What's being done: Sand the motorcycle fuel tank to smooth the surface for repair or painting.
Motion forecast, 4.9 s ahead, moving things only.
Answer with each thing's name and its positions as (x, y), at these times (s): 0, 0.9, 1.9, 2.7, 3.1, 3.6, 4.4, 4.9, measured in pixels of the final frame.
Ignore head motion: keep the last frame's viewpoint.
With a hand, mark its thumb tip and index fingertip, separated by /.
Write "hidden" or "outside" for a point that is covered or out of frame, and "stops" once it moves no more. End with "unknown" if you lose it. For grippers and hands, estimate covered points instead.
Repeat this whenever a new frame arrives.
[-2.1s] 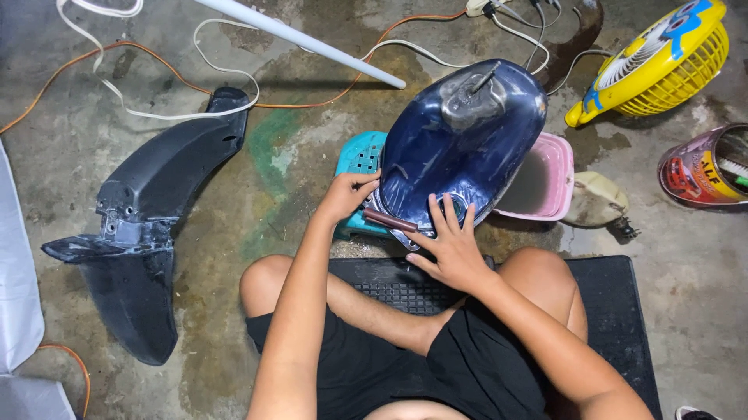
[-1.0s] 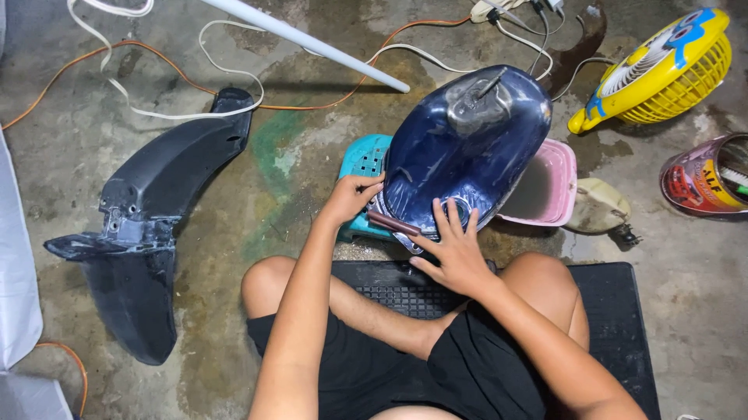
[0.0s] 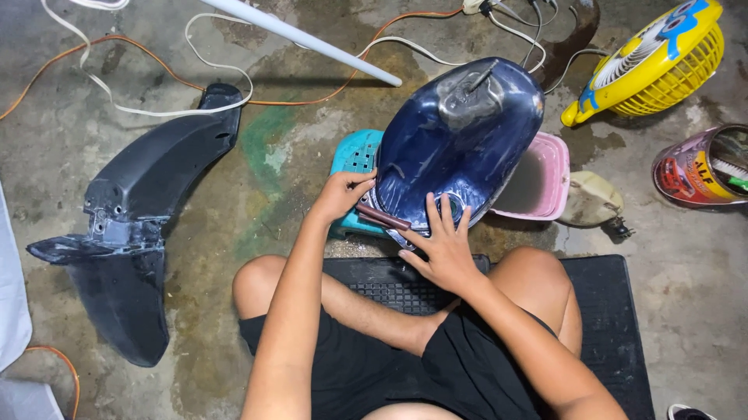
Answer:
folded reddish-brown sandpaper: (383, 217) (383, 214) (380, 212) (389, 219) (401, 226) stops
right hand: (400, 251)/(397, 229) (397, 251)/(393, 227) (393, 252)/(391, 226) (407, 256)/(404, 235) (420, 261)/(417, 235) (415, 259)/(412, 234) (415, 259)/(414, 238) (422, 261)/(419, 236)

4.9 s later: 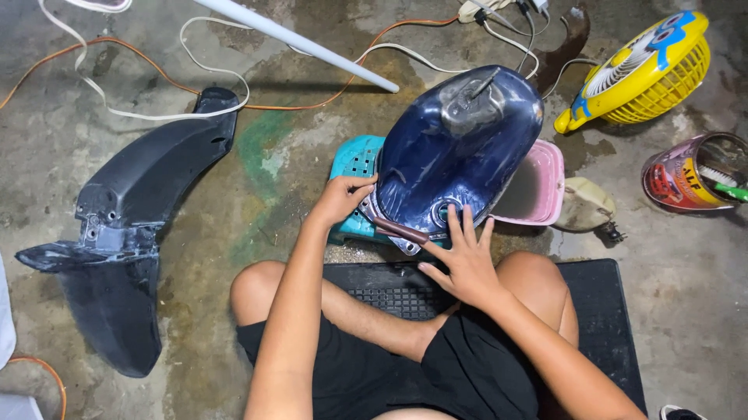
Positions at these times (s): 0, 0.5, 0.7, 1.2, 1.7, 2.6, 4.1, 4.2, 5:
folded reddish-brown sandpaper: (400, 230) (396, 230) (380, 220) (380, 220) (382, 221) (377, 217) (396, 229) stops
right hand: (421, 265)/(417, 241) (416, 267)/(414, 242) (396, 259)/(393, 231) (397, 258)/(393, 233) (401, 260)/(397, 236) (391, 259)/(388, 232) (415, 266)/(412, 240) (411, 265)/(409, 239) (408, 265)/(405, 240)

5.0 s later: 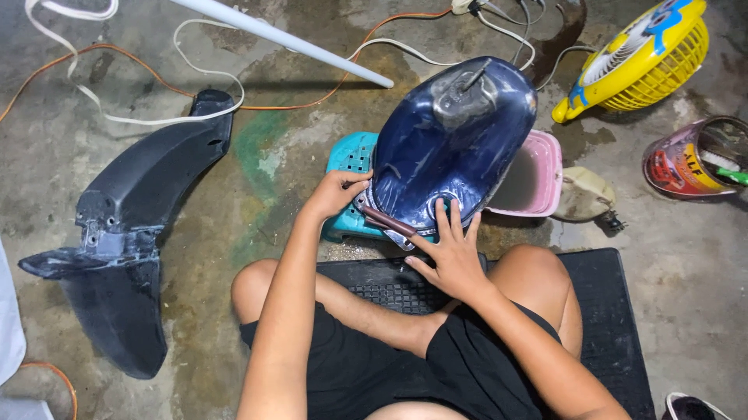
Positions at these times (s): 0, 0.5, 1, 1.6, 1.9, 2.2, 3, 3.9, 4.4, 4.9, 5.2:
folded reddish-brown sandpaper: (389, 222) (385, 216) (386, 209) (396, 218) (384, 210) (377, 208) (381, 207) (368, 186) (374, 198) (378, 201) (364, 185)
left hand: (367, 184)/(375, 173) (368, 182)/(376, 170) (372, 182)/(379, 171) (368, 188)/(377, 175) (358, 195)/(364, 178) (350, 189)/(355, 176) (354, 190)/(364, 177) (358, 190)/(364, 183) stops
right hand: (407, 258)/(404, 233) (400, 255)/(399, 227) (399, 248)/(399, 222) (413, 257)/(413, 231) (397, 249)/(399, 226) (388, 248)/(389, 221) (390, 250)/(395, 223) (362, 244)/(376, 205) (383, 247)/(388, 217) (389, 248)/(393, 222) (372, 233)/(376, 209)

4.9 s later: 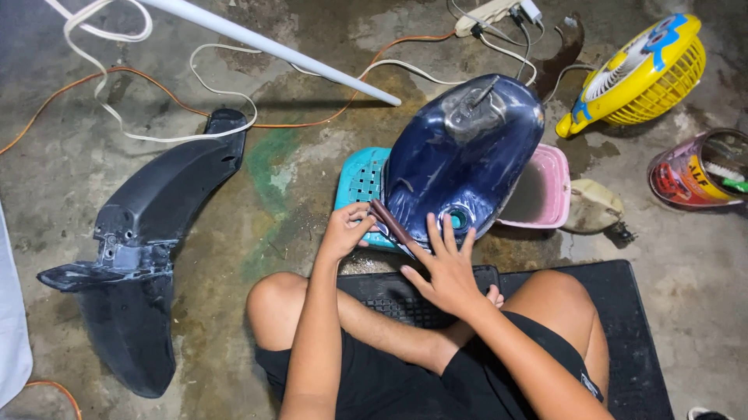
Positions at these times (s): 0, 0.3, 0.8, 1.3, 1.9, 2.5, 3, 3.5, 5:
folded reddish-brown sandpaper: (390, 223) (376, 207) (375, 201) (374, 200) (376, 203) (375, 199) (378, 206) (380, 209) (384, 218)
right hand: (403, 270)/(405, 243) (385, 255)/(388, 231) (383, 250)/(386, 226) (379, 249)/(382, 223) (377, 254)/(384, 227) (369, 246)/(380, 218) (372, 256)/(385, 230) (372, 261)/(388, 231) (382, 268)/(394, 240)

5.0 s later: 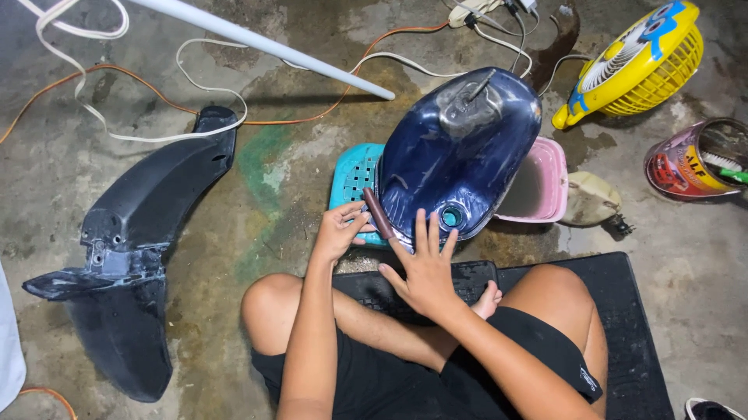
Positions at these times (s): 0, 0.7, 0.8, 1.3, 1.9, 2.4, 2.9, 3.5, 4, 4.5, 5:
folded reddish-brown sandpaper: (379, 215) (371, 175) (372, 173) (372, 169) (373, 200) (380, 209) (382, 206) (379, 199) (384, 210) (375, 191) (374, 190)
right hand: (379, 266)/(390, 236) (349, 220)/(368, 201) (348, 215)/(370, 200) (352, 219)/(373, 196) (372, 251)/(385, 225) (382, 258)/(392, 230) (396, 236)/(394, 231) (389, 225)/(393, 227) (392, 251)/(395, 235) (359, 251)/(379, 216) (359, 246)/(379, 219)

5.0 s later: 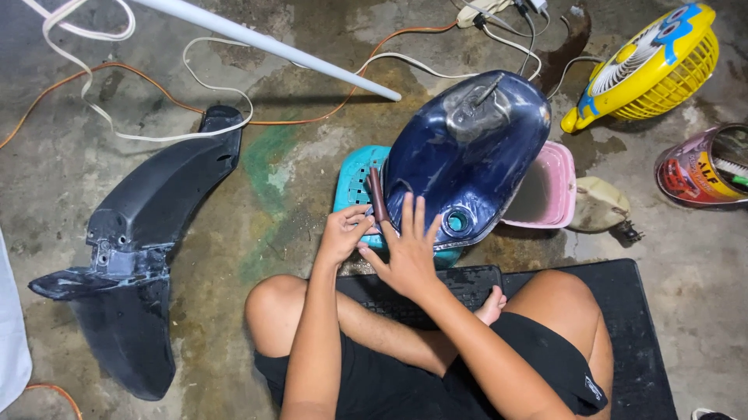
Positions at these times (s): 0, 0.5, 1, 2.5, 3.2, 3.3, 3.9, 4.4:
folded reddish-brown sandpaper: (378, 195) (377, 198) (376, 201) (377, 195) (383, 219) (377, 209) (375, 200) (375, 199)
right hand: (362, 251)/(383, 224) (367, 253)/(382, 223) (367, 255)/(384, 226) (369, 245)/(382, 221) (382, 272)/(392, 240) (371, 261)/(385, 233) (371, 252)/(384, 229) (370, 248)/(383, 228)

